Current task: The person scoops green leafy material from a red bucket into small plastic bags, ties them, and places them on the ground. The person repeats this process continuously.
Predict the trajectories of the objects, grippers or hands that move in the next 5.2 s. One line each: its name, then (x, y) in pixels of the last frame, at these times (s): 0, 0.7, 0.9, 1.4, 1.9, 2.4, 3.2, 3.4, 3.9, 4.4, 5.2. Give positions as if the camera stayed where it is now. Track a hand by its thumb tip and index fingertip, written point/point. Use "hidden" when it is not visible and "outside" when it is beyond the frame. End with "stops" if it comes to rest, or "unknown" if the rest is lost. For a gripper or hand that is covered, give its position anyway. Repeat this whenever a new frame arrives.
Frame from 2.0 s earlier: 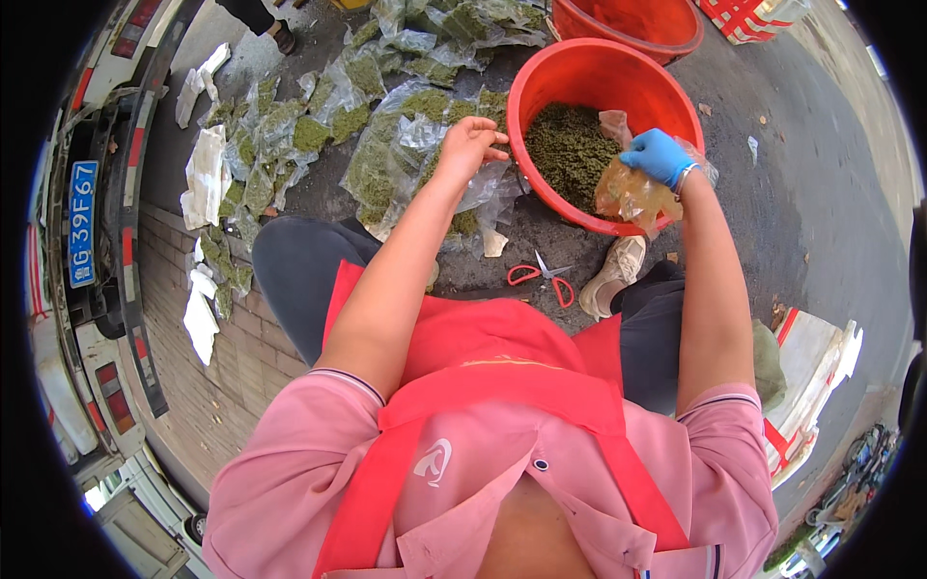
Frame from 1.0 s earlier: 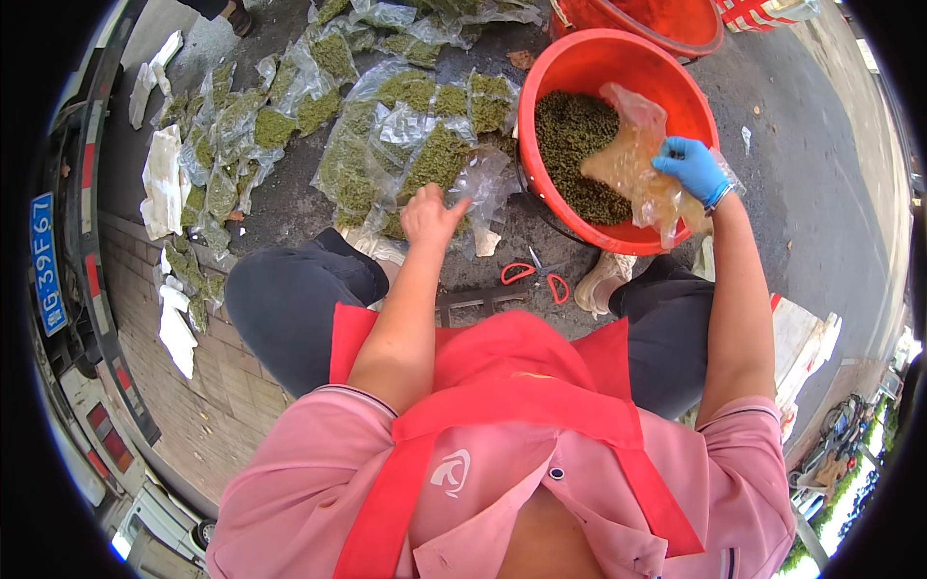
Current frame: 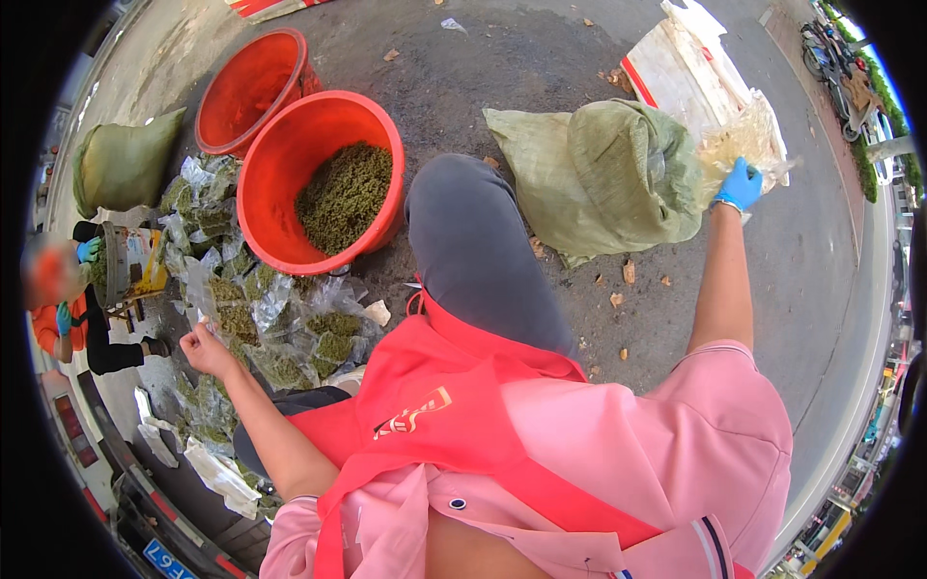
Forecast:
clear plastic bag of green peppercorns: (220, 307) (279, 217) (275, 206) (270, 206) (281, 231) (310, 209) (299, 227) (294, 220) (352, 191) (341, 187) (334, 203)
clear plastic bag of green peppercorns: hidden hidden hidden hidden hidden hidden hidden hidden (242, 304) (242, 304) (262, 292)
left hand: (196, 323)/(201, 337) (232, 229)/(222, 230) (238, 208)/(229, 206) (244, 208)/(238, 226) (273, 222)/(279, 223) (266, 220)/(272, 227) (267, 230)/(272, 222) (257, 222)/(264, 211) (272, 275)/(276, 268) (300, 249)/(303, 244) (294, 308)/(280, 302)
right hand: (732, 154)/(735, 161) (586, 166)/(586, 157) (584, 114)/(581, 104) (283, 194)/(291, 191) (276, 192)/(255, 152) (324, 125)/(331, 136) (287, 204)/(274, 196) (295, 215)/(288, 201) (344, 179)/(358, 170) (346, 169)/(350, 168) (336, 178)/(342, 172)

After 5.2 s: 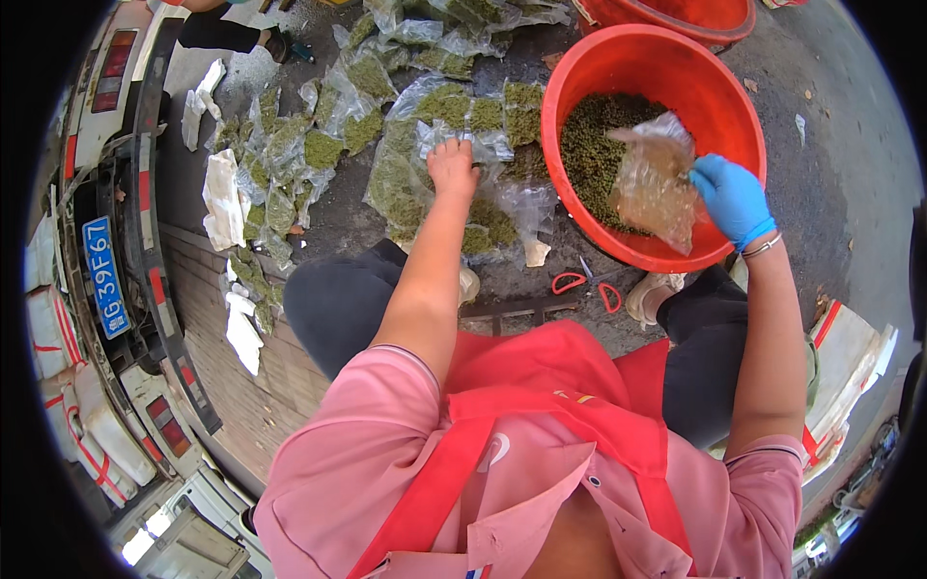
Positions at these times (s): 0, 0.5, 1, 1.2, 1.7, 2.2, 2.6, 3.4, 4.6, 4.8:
clear plastic bag of green peppercorns: (655, 181) (667, 161) (682, 162) (684, 174) (689, 185) (680, 202) (660, 181) (684, 175) (703, 214) (687, 218)
clear plastic bag of green peppercorns: (461, 123) (463, 122) (511, 157) (552, 161) (588, 179) (627, 183) (619, 178) (520, 179) (654, 192) (693, 159)
left hand: (473, 168)/(466, 148) (455, 111)/(444, 113) (479, 94)/(460, 99) (514, 99)/(492, 100) (573, 111)/(551, 105) (629, 124)/(613, 115) (636, 126)/(611, 123) (512, 78)/(498, 96) (588, 146)/(567, 141) (637, 127)/(617, 128)
right hand: (691, 179)/(695, 175) (706, 143)/(707, 134) (712, 126)/(716, 129) (713, 131)/(713, 124) (706, 125)/(707, 123) (678, 135)/(669, 121) (671, 104)/(669, 114) (712, 126)/(714, 119) (712, 137)/(704, 136) (693, 149)/(690, 141)

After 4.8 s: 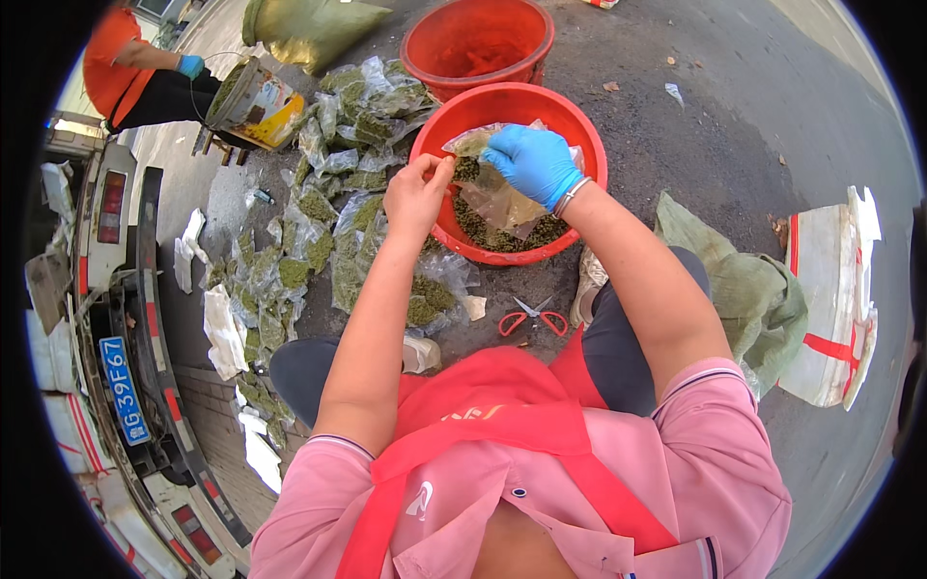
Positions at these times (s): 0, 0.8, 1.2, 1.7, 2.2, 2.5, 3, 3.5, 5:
clear plastic bag of green peppercorns: (516, 206) (552, 216) (550, 193) (548, 193) (558, 195) (590, 158) (805, 353) hidden hidden
clear plastic bag of green peppercorns: (485, 162) (487, 161) (490, 144) (474, 162) (497, 186) (543, 111) (816, 336) hidden hidden
left hand: (449, 164)/(445, 173) (429, 124)/(433, 124) (425, 165)/(430, 161) (465, 165)/(455, 147) (435, 162)/(413, 145) (433, 193)/(427, 182) (446, 214)/(446, 206) (446, 219)/(444, 209) (432, 206)/(431, 187)
right hand: (488, 156)/(491, 153) (529, 145)/(527, 152) (512, 130)/(526, 138) (503, 159)/(505, 135) (530, 151)/(536, 152) (590, 88)/(593, 101) (813, 356)/(812, 369) (689, 294)/(689, 288) (579, 120)/(566, 101)

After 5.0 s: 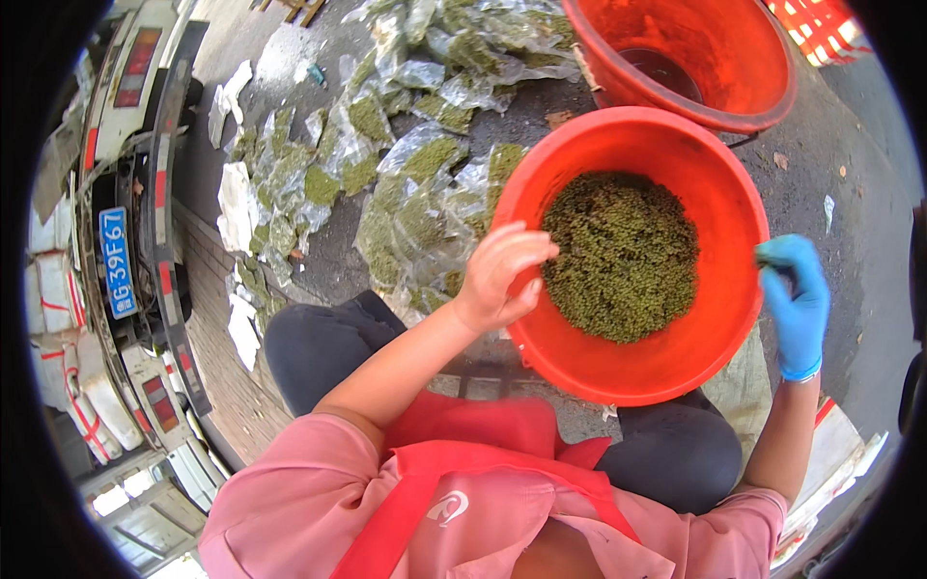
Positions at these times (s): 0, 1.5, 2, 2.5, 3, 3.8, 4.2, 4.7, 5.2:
clear plastic bag of green peppercorns: hidden (551, 271) (599, 329) (577, 276) (557, 328) (592, 310) (624, 326) (623, 322) (658, 298)
left hand: (522, 262)/(532, 240) (525, 284)/(527, 266) (589, 333)/(565, 320) (518, 304)/(520, 302) (570, 274)/(568, 277) (598, 274)/(560, 254) (604, 301)/(587, 280) (649, 288)/(649, 272) (611, 235)/(611, 247)
right hand: (770, 282)/(776, 245) (574, 306)/(593, 248) (648, 312)/(636, 302) (770, 211)/(760, 212) (744, 237)/(734, 221) (634, 299)/(632, 304) (677, 285)/(672, 294) (761, 245)/(745, 265) (757, 257)/(741, 281)

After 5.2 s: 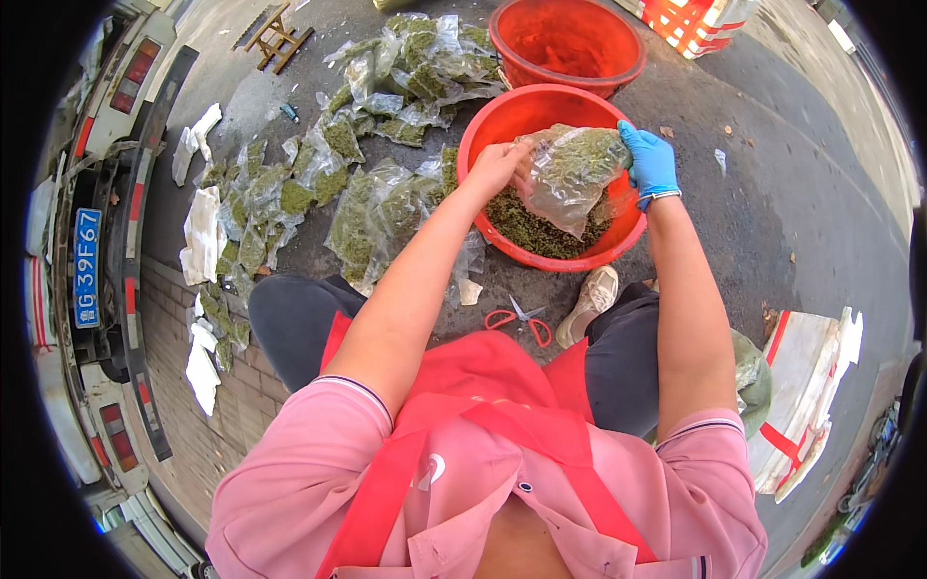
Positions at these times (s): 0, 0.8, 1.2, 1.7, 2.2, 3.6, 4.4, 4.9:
clear plastic bag of green peppercorns: (571, 174) (561, 149) (546, 145) (556, 157) (527, 205) (578, 221) (583, 209) (608, 203)
clear plastic bag of green peppercorns: hidden (407, 208) (407, 208) (407, 208) (423, 159) (546, 194) (518, 180) (520, 176)
left hand: (530, 140)/(533, 155) (542, 191)/(540, 183) (393, 215)/(381, 210) (425, 221)/(441, 199) (367, 135)/(359, 144) (560, 171)/(527, 156) (529, 145)/(534, 145) (466, 146)/(472, 152)
right hand: (618, 123)/(618, 145) (605, 137)/(607, 137) (592, 130)/(596, 126) (580, 121)/(591, 129) (514, 166)/(521, 120) (570, 122)/(570, 120) (557, 141)/(549, 115) (640, 136)/(642, 144)

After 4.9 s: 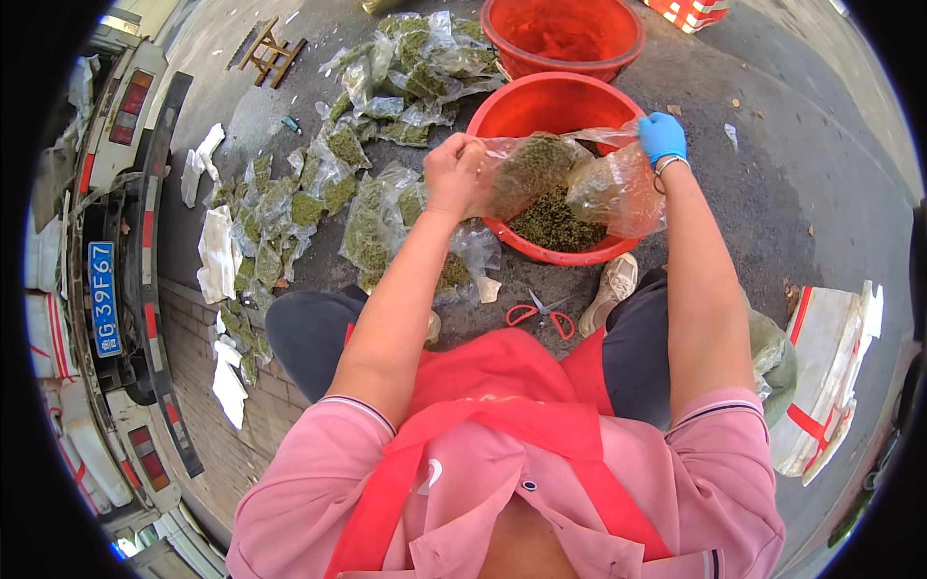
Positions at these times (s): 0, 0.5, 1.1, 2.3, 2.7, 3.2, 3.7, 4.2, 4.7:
clear plastic bag of green peppercorns: (620, 191) (639, 146) (592, 219) (638, 207) (609, 208) (622, 202) (596, 191) (576, 226) (614, 234)
clear plastic bag of green peppercorns: (527, 171) (526, 171) (577, 135) (573, 162) (560, 146) (610, 138) (569, 137) (532, 172) (586, 200)
clear plastic bag of green peppercorns: (369, 224) (369, 224) (369, 224) (369, 224) (369, 224) (363, 218) (366, 221) (441, 117) (533, 151)
left hand: (468, 147)/(474, 152) (492, 137)/(500, 148) (527, 97)/(536, 99) (533, 166)/(530, 158) (538, 97)/(523, 77) (370, 237)/(363, 243) (385, 250)/(380, 249) (401, 135)/(402, 141) (499, 151)/(479, 117)
right hand: (646, 119)/(649, 127) (681, 103)/(678, 101) (588, 120)/(589, 121) (622, 131)/(629, 122) (598, 118)/(598, 111) (619, 126)/(623, 124) (589, 111)/(589, 110) (529, 158)/(532, 104) (571, 136)/(581, 137)

